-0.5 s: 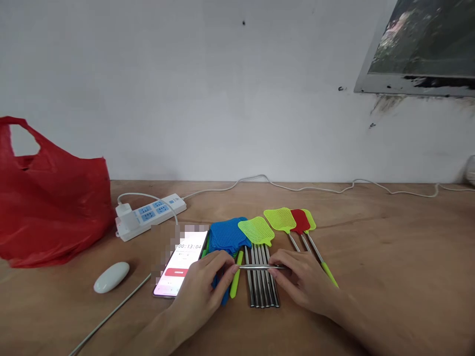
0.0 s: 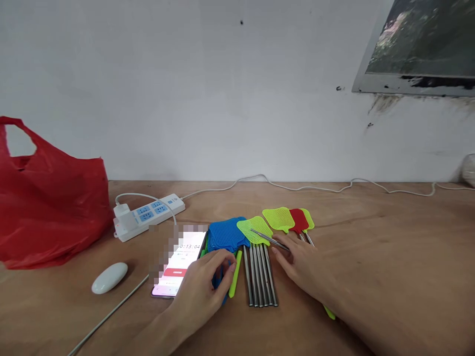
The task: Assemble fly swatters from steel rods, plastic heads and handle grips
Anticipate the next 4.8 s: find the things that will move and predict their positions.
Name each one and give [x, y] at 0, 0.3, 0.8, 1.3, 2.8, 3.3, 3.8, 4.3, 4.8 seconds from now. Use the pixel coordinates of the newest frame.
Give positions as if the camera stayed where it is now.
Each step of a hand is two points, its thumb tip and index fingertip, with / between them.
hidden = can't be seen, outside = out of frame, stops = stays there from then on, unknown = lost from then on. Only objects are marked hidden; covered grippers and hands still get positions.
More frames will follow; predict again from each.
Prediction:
steel rod: [270, 240] [267, 246] [270, 242] hidden [276, 244] [275, 250] [278, 245] [279, 246] [277, 254]
lime green swatter head: [255, 229] [255, 228] [259, 230] [244, 251] [223, 245] [225, 246] [225, 246] [225, 245] [226, 249]
left hand: [234, 265]/[235, 272] [234, 265]/[234, 274] [232, 260]/[231, 270] [224, 244]/[223, 234] [215, 238]/[209, 226] [218, 238]/[212, 226] [219, 241]/[211, 226] [218, 240]/[210, 227] [220, 240]/[219, 233]

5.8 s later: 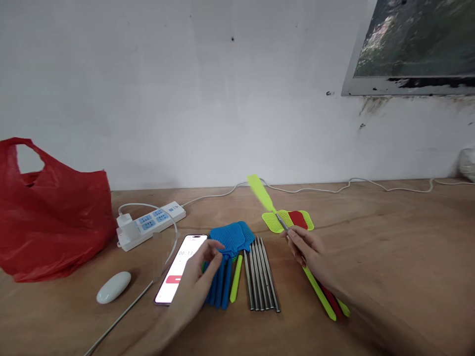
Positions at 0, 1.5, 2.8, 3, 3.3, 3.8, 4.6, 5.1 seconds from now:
steel rod: [291, 236] [288, 252] [283, 243] [280, 245] [276, 250] [286, 242] [284, 248] [280, 242]
lime green swatter head: [260, 193] [251, 202] [323, 204] [319, 204] [308, 219] [302, 203] [268, 220] [266, 220]
lime green handle grip: [236, 279] [239, 278] [247, 280] [247, 279] [251, 277] [272, 279] [310, 295] [321, 309]
left hand: [223, 251]/[226, 252] [237, 287]/[232, 289] [245, 291]/[247, 289] [246, 289]/[248, 287] [247, 287]/[251, 284] [244, 278]/[247, 282] [236, 270]/[239, 281] [231, 270]/[237, 256]
right hand: [288, 231]/[282, 241] [276, 243]/[286, 252] [291, 231]/[288, 232] [288, 234]/[285, 235] [272, 250]/[275, 256] [282, 235]/[281, 241] [286, 245]/[282, 240] [268, 270]/[260, 261]

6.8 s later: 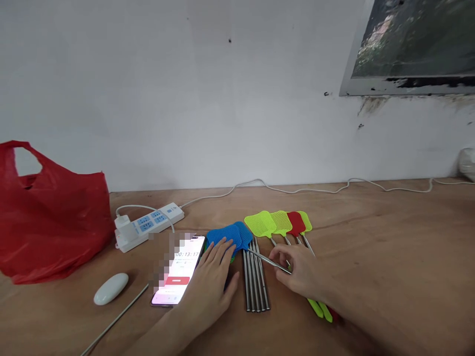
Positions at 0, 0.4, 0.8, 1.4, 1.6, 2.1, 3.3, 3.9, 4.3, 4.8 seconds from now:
steel rod: [270, 262] [269, 261] [268, 263] [267, 262] [267, 263] [267, 264] [270, 263] [271, 265] [277, 255] [273, 245]
blue swatter head: [225, 236] [227, 234] [232, 234] [234, 234] [234, 233] [239, 234] [242, 233] [242, 234] [247, 224] [229, 223]
left hand: [235, 272]/[238, 247] [236, 263]/[248, 242] [236, 263]/[251, 245] [241, 256]/[250, 239] [239, 257]/[249, 240] [237, 257]/[250, 239] [239, 257]/[246, 238] [240, 261]/[248, 239] [242, 255]/[244, 236] [208, 219]/[209, 206]
right hand: [282, 271]/[272, 265] [282, 272]/[272, 267] [279, 273]/[271, 270] [279, 272]/[272, 269] [278, 271]/[271, 269] [275, 271]/[271, 270] [279, 269]/[277, 273] [275, 265]/[274, 271] [281, 257]/[277, 254] [280, 250]/[274, 250]

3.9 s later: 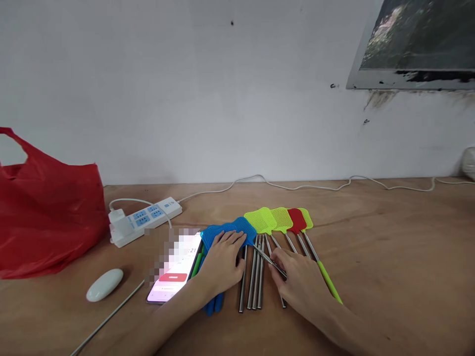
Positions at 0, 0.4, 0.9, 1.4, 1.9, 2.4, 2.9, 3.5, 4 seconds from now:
steel rod: [273, 264] [279, 254] [276, 244] [271, 252] [275, 249] [273, 255] [273, 255] [276, 253] [289, 239]
blue swatter head: [242, 230] [248, 220] [229, 219] [229, 232] [228, 236] [228, 239] [229, 239] [231, 236] [257, 204]
left hand: [239, 257]/[247, 236] [242, 252]/[244, 232] [206, 214]/[208, 201] [213, 229]/[218, 215] [221, 234]/[216, 217] [220, 238]/[215, 218] [221, 239]/[217, 219] [223, 237]/[217, 216] [231, 254]/[235, 244]
right hand: [275, 263]/[274, 268] [282, 254]/[278, 251] [281, 247]/[275, 247] [277, 255]/[270, 258] [278, 251]/[273, 254] [277, 255]/[271, 257] [275, 259]/[268, 254] [274, 253]/[271, 253] [281, 238]/[277, 241]

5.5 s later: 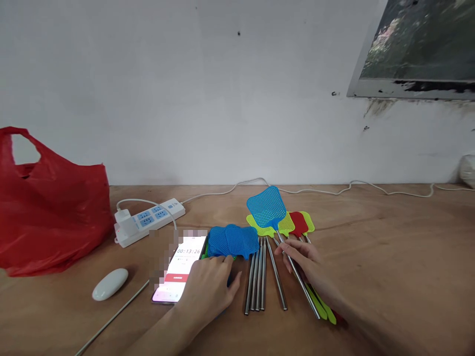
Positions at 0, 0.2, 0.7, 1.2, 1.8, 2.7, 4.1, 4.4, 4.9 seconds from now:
steel rod: [298, 275] [295, 276] [292, 274] [278, 256] [279, 251] [274, 259] [294, 250] [293, 248] [288, 243]
blue swatter head: [266, 208] [270, 208] [280, 209] [312, 213] [314, 217] [317, 232] [273, 218] [272, 220] [272, 223]
blue handle grip: hidden [234, 274] [243, 278] [247, 284] [249, 277] [249, 278] [331, 307] [333, 310] [332, 311]
left hand: [235, 271]/[226, 277] [236, 274]/[227, 283] [246, 278]/[238, 287] [249, 286]/[247, 288] [247, 283]/[249, 280] [251, 280]/[250, 280] [248, 277]/[239, 295] [247, 278]/[239, 294] [246, 277]/[238, 291]
right hand: [279, 241]/[276, 258] [279, 242]/[275, 257] [282, 239]/[277, 246] [291, 233]/[287, 238] [291, 233]/[287, 237] [276, 255]/[276, 259] [288, 244]/[288, 241] [293, 249]/[290, 243] [276, 265]/[285, 267]

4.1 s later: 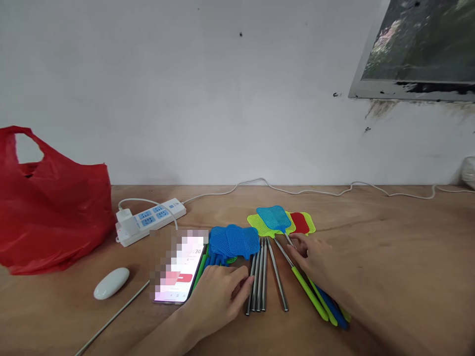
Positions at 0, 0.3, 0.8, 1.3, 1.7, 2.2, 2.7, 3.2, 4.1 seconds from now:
steel rod: [295, 250] [293, 249] [288, 243] stops
steel rod: [277, 275] [277, 275] [277, 275] [284, 274] [276, 248] [294, 252] [295, 257] [293, 258] [292, 251]
blue swatter head: [243, 240] [243, 240] [243, 240] [243, 240] [243, 241] [243, 241] [244, 252] [245, 253] [237, 244]
left hand: [248, 277]/[240, 295] [247, 278]/[240, 294] [246, 277]/[239, 291] [241, 269]/[236, 282] [238, 264]/[243, 255] [240, 268]/[246, 251] [247, 270]/[244, 247] [241, 261]/[236, 241] [228, 238]/[230, 239]
right hand: [289, 244]/[288, 242] [294, 250]/[291, 244] [277, 265]/[286, 267] [285, 274]/[291, 280] [283, 261]/[288, 264] [290, 236]/[285, 246] [288, 236]/[278, 247] [288, 237]/[277, 253] [285, 249]/[284, 257]

